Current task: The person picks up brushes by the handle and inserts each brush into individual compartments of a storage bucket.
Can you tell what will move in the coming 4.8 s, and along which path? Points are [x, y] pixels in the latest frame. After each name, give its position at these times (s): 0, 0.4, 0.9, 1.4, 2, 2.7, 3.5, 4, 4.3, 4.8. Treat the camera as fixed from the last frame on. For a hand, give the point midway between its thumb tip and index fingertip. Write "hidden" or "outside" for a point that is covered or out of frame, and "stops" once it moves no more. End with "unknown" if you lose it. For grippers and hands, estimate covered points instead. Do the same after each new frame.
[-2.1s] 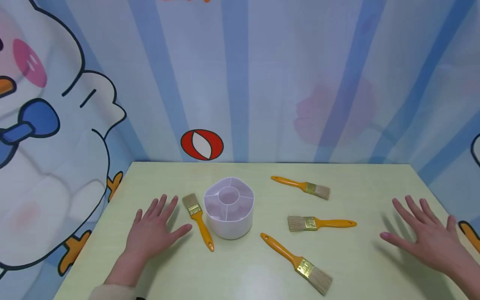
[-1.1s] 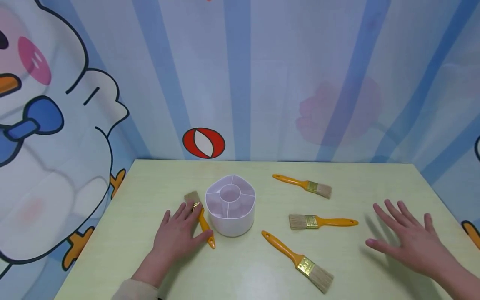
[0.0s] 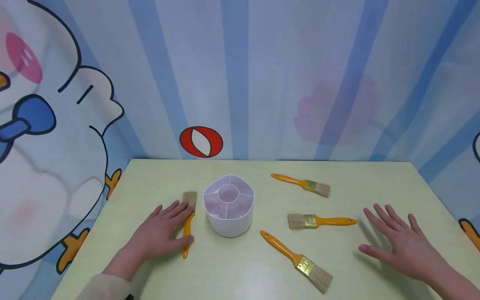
orange-handled paintbrush: [188, 221] [187, 221] [186, 220] [185, 219] [184, 219] [184, 217] [183, 215] stops
left hand: [199, 216] [199, 216] [195, 213] [188, 215] [187, 215] [188, 211] [186, 211] [187, 210] [188, 209] [188, 205]

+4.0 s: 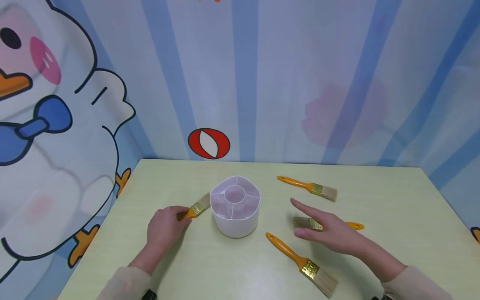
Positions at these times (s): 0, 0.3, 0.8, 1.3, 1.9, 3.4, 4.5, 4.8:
orange-handled paintbrush: [190, 214] [190, 214] [190, 212] [188, 203] [189, 188] [228, 163] [232, 173] [228, 170]
left hand: [193, 210] [194, 209] [194, 205] [191, 198] [192, 184] [226, 158] [231, 173] [227, 169]
right hand: [288, 210] [285, 210] [279, 205] [264, 201] [255, 202] [250, 198] stops

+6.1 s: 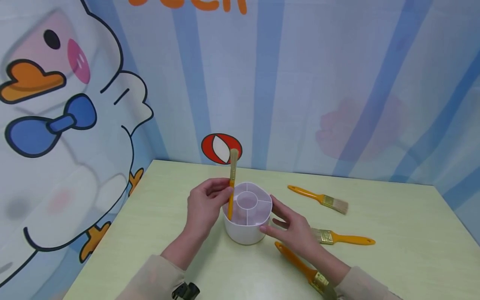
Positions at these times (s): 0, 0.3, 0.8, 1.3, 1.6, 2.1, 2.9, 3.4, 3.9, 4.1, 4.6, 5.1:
orange-handled paintbrush: [232, 183] [232, 188] [234, 194] [237, 198] [239, 200] [236, 209] [227, 202] stops
left hand: [232, 181] [231, 185] [231, 190] [232, 194] [232, 195] [229, 198] [224, 211] [229, 212] [230, 211] [230, 210] stops
right hand: [262, 205] [262, 206] [262, 206] [262, 206] [262, 206] [262, 207] [266, 207] [271, 206] [275, 209] [278, 214] [281, 237] [288, 254]

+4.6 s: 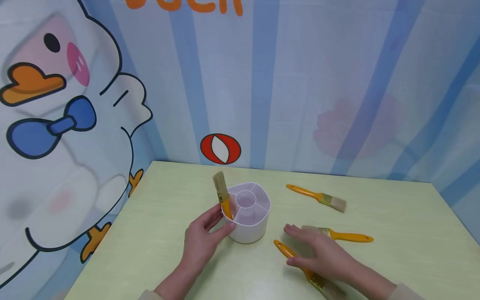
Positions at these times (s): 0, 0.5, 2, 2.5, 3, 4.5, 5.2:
orange-handled paintbrush: [309, 272] [306, 268] [295, 256] [296, 258] [297, 262] [276, 258] [279, 247]
right hand: [280, 236] [287, 252] [289, 250] [295, 260] [297, 265] [279, 255] [278, 240]

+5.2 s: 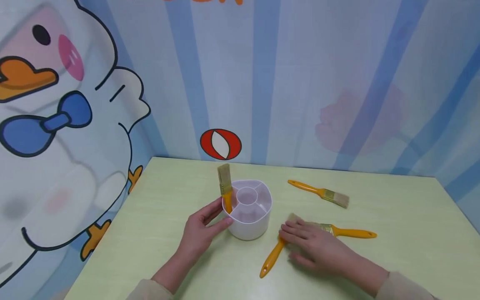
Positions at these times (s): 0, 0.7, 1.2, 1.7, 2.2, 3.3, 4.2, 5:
orange-handled paintbrush: [281, 244] [285, 245] [287, 244] [291, 242] [293, 241] [293, 244] [295, 251] [283, 215]
right hand: [280, 237] [280, 234] [277, 237] [282, 240] [288, 239] [290, 238] [291, 242] [280, 210]

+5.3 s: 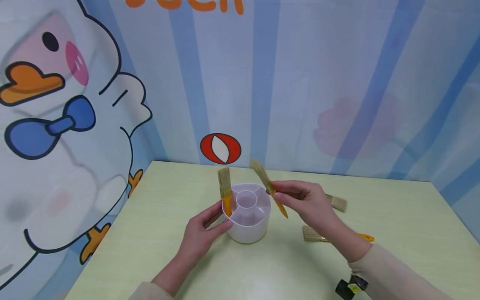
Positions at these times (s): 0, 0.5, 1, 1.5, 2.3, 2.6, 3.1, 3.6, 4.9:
orange-handled paintbrush: [271, 191] [247, 168] [242, 182] [236, 189] [241, 196] stops
orange-handled paintbrush: [335, 203] [335, 203] [335, 203] [335, 203] [335, 203] [335, 203] [335, 203] [305, 190] [303, 198]
right hand: [269, 188] [247, 167] [242, 182] [237, 188] [270, 176] [286, 176] [296, 190] [295, 198] [294, 207]

